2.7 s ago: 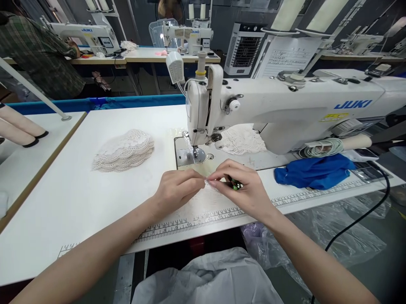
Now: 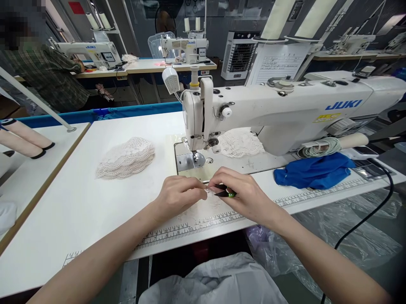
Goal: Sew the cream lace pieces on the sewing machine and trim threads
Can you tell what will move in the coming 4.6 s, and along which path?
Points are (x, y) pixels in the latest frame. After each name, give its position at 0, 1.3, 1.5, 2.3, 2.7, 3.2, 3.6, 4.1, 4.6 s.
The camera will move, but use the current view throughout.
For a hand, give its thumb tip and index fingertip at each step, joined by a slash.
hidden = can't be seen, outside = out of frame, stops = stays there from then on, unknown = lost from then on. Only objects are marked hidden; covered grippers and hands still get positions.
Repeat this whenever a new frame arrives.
cream lace piece: (211, 203) (210, 199) (210, 201) (209, 203) (209, 202) (210, 203) (210, 205) (209, 199) (209, 194)
green and black thread snips: (226, 192) (233, 182) (227, 188) (214, 187) (213, 187) (227, 184) (225, 185) (234, 187) (236, 178)
left hand: (203, 188)/(203, 196) (204, 186)/(203, 195) (202, 185)/(202, 194) (203, 187)/(204, 195) (203, 187)/(204, 195) (202, 189)/(203, 197) (204, 190)/(204, 197) (203, 187)/(204, 195) (207, 180)/(207, 185)
right hand: (216, 188)/(211, 189) (223, 186)/(218, 173) (221, 194)/(209, 175) (215, 192)/(204, 178) (215, 191)/(202, 179) (208, 187)/(209, 189) (207, 190)/(210, 195) (210, 197)/(212, 183) (219, 176)/(223, 185)

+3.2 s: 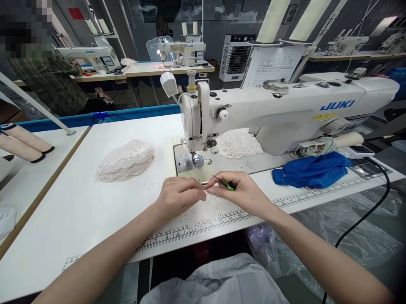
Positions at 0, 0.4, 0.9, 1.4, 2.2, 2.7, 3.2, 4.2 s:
cream lace piece: (209, 203) (209, 205) (208, 199) (208, 195) (206, 192) (205, 191) (197, 197) (195, 203)
green and black thread snips: (226, 184) (223, 186) (233, 187) (234, 179) (234, 174) (234, 174) (218, 191) (212, 192)
left hand: (202, 190)/(203, 198) (203, 191)/(203, 198) (202, 188)/(203, 195) (206, 181)/(206, 186) (203, 177)/(204, 184) (200, 175)/(203, 182) (203, 176)/(206, 180) (203, 175)/(206, 187)
right hand: (207, 188)/(208, 190) (206, 191)/(209, 196) (209, 198)/(211, 184) (218, 177)/(222, 185) (219, 174)/(220, 179) (217, 174)/(219, 177) (218, 179)/(208, 178) (208, 181)/(204, 179)

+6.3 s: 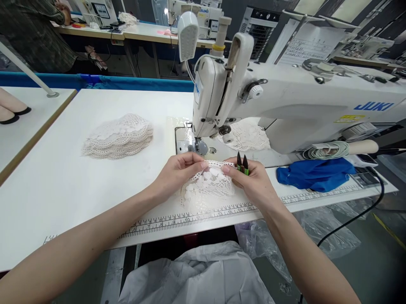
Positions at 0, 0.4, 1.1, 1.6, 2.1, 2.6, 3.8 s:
cream lace piece: (208, 182) (206, 180) (202, 186) (201, 186) (200, 184) (199, 188) (202, 186)
green and black thread snips: (242, 165) (247, 165) (224, 171) (224, 171) (231, 172) (223, 177) (220, 170)
right hand: (222, 169)/(220, 168) (228, 162)/(230, 150) (219, 172)/(218, 157) (219, 172)/(216, 157) (219, 171)/(220, 158) (215, 171)/(211, 167) (220, 175)/(217, 160)

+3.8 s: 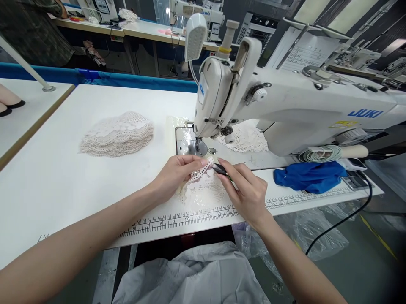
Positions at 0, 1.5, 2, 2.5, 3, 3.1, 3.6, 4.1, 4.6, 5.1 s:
green and black thread snips: (221, 170) (222, 166) (239, 169) (231, 168) (232, 172) (232, 173) (234, 172) (240, 170) (243, 166) (240, 169)
left hand: (210, 160)/(211, 167) (210, 161)/(211, 169) (213, 165)/(212, 174) (208, 159)/(205, 169) (210, 166)/(205, 173) (209, 166)/(202, 172) (207, 162)/(200, 169) (208, 164)/(207, 171) (213, 169)/(214, 170) (210, 166)/(214, 174)
right hand: (220, 175)/(219, 159) (223, 172)/(219, 159) (224, 160)/(221, 167) (214, 177)/(216, 176) (212, 181)/(216, 179) (211, 182)/(216, 181) (213, 182)/(217, 176) (216, 177)/(218, 169) (223, 164)/(221, 161) (221, 168)/(222, 171)

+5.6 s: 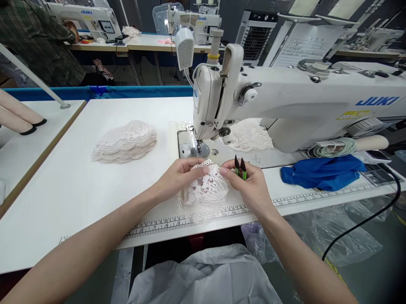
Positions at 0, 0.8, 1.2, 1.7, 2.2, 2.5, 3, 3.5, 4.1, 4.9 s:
cream lace piece: (206, 183) (211, 188) (210, 192) (216, 196) (215, 197) (213, 196) (210, 192) stops
green and black thread snips: (240, 169) (241, 180) (236, 193) (242, 190) (237, 179) (234, 183) (234, 198) (234, 171) (249, 186) (252, 187)
left hand: (210, 169)/(214, 171) (212, 175)/(217, 167) (209, 174)/(214, 175) (208, 181)/(215, 186) (209, 180)/(220, 182) (208, 181)/(216, 183) (208, 174)/(213, 173) (216, 180)/(219, 173) (216, 176)/(211, 178) (213, 174)/(208, 172)
right hand: (220, 168)/(222, 172) (222, 173)/(220, 177) (225, 184)/(218, 183) (232, 182)/(226, 181) (226, 183)/(225, 165) (228, 185)/(225, 169) (233, 190)/(223, 187) (226, 176)/(219, 171) (225, 182)/(228, 186) (230, 183)/(232, 187)

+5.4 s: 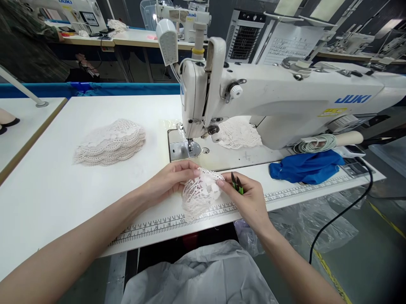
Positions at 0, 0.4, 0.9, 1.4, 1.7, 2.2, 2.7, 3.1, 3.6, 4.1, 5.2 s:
cream lace piece: (202, 191) (197, 196) (195, 203) (196, 201) (196, 200) (196, 205) (197, 198) (198, 197) (197, 203) (198, 190) (194, 192)
green and black thread snips: (237, 184) (240, 189) (220, 198) (227, 193) (230, 195) (220, 198) (235, 190) (223, 184) (226, 186) (234, 186) (222, 182)
left hand: (204, 173)/(203, 175) (209, 184)/(207, 184) (210, 184)/(207, 188) (210, 183)/(206, 188) (210, 181)/(208, 185) (208, 184)/(210, 188) (209, 180)/(208, 186) (209, 178)/(208, 184) (211, 186)/(210, 190) (204, 173)/(203, 176) (205, 175)/(203, 179)
right hand: (219, 180)/(218, 183) (220, 180)/(221, 177) (230, 193)/(210, 184) (229, 185)/(219, 181) (231, 192)/(217, 183) (229, 188)/(213, 185) (228, 185)/(221, 181) (222, 187)/(217, 175) (212, 185)/(211, 172) (220, 184)/(224, 190) (210, 180)/(213, 185)

